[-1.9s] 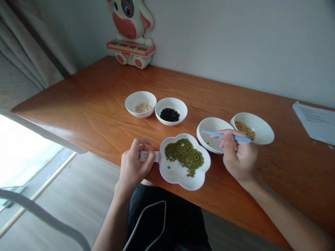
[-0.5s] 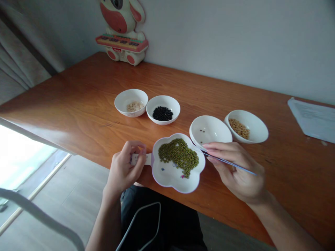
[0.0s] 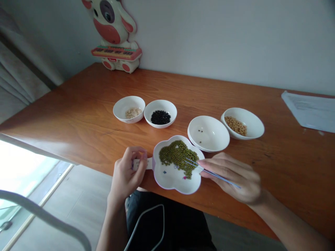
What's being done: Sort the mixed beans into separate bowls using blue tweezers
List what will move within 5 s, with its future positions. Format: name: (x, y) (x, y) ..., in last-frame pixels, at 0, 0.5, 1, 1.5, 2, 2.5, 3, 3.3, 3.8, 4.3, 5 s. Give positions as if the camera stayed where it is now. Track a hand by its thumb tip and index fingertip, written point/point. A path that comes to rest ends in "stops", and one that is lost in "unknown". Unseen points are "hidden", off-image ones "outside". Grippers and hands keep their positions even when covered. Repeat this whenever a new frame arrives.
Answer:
blue tweezers: (213, 173) (220, 167) (212, 163) (211, 163) (237, 157) (208, 164) (207, 164) (207, 164) (212, 167) (209, 161) (205, 155)
left hand: (145, 155)/(144, 153) (144, 155)/(144, 153) (145, 155)/(144, 154) (145, 156)/(144, 153) (145, 155)/(144, 153) (145, 155)/(146, 149) (145, 155)/(146, 152) (145, 152)/(148, 151) (149, 153)/(152, 157) (154, 155)/(148, 157) (147, 159)/(136, 163)
right hand: (205, 172)/(201, 163) (210, 165)/(206, 159) (206, 163)/(200, 160) (205, 164)/(199, 158) (223, 151)/(220, 144) (203, 163)/(200, 161) (201, 163)/(198, 161) (202, 164)/(197, 160) (207, 164)/(200, 161) unknown

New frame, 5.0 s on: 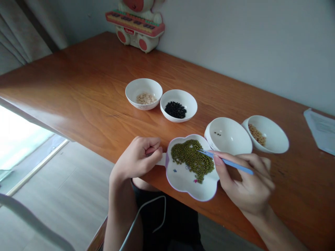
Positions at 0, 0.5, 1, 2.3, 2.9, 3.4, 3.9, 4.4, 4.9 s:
blue tweezers: (226, 161) (221, 158) (268, 162) (228, 167) (230, 163) (231, 166) (229, 164) (278, 168) (228, 163)
left hand: (158, 153)/(146, 156) (159, 152)/(147, 157) (162, 148)/(145, 155) stops
right hand: (215, 158)/(215, 154) (213, 155)/(212, 152) (246, 155)/(259, 148) (220, 162)/(223, 161) (222, 160)/(222, 158) (221, 161)/(223, 156) (219, 160)/(223, 153) (251, 157)/(271, 151) (219, 159)/(221, 157)

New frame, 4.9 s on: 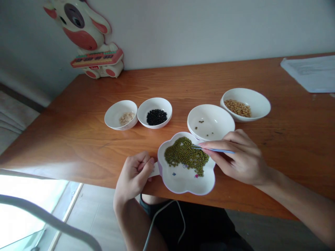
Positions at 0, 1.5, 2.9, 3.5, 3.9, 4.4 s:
blue tweezers: (214, 149) (213, 152) (212, 150) (210, 150) (248, 134) (212, 151)
right hand: (206, 149)/(203, 146) (205, 150)/(201, 147) (206, 149)/(201, 146) (205, 149)/(199, 146) (231, 133)/(227, 128) (205, 149)/(202, 148)

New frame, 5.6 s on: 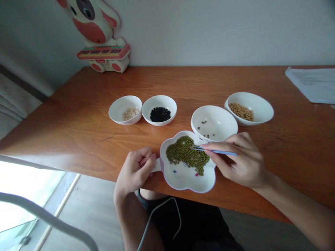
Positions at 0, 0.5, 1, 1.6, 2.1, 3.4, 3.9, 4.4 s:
blue tweezers: (214, 151) (223, 152) (213, 151) (218, 151) (214, 150) (259, 142) (214, 152) (212, 150)
right hand: (208, 149)/(204, 146) (214, 147)/(209, 145) (208, 149)/(202, 144) (211, 148)/(204, 144) (209, 148)/(204, 146) (235, 137)/(239, 128) (206, 150)/(204, 148) (205, 148)/(201, 147)

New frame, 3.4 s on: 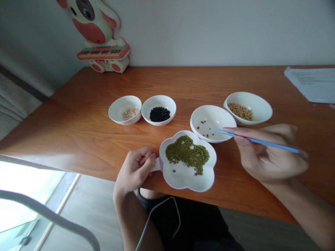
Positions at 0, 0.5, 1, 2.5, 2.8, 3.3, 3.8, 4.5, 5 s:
blue tweezers: (256, 141) (212, 150) (210, 149) (212, 149) (209, 150) (246, 136) (209, 149) (209, 149) (215, 149)
right hand: (233, 135)/(236, 127) (204, 149)/(202, 147) (203, 147)/(199, 146) (206, 148)/(202, 146) (203, 148)/(200, 146) (229, 135)/(227, 131) (202, 148)/(199, 145) (203, 148)/(199, 145) (209, 146)/(204, 143)

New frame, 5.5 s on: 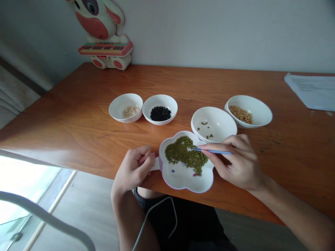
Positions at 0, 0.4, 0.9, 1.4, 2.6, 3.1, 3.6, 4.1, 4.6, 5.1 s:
blue tweezers: (211, 151) (230, 153) (216, 154) (207, 151) (209, 154) (209, 152) (208, 152) (215, 149) (210, 151) (210, 150)
right hand: (206, 149)/(200, 146) (218, 146)/(215, 139) (207, 150)/(204, 147) (199, 149)/(196, 146) (202, 153)/(200, 151) (202, 151)/(199, 149) (202, 150)/(199, 149) (209, 148)/(205, 145) (205, 149)/(198, 146) (204, 149)/(200, 147)

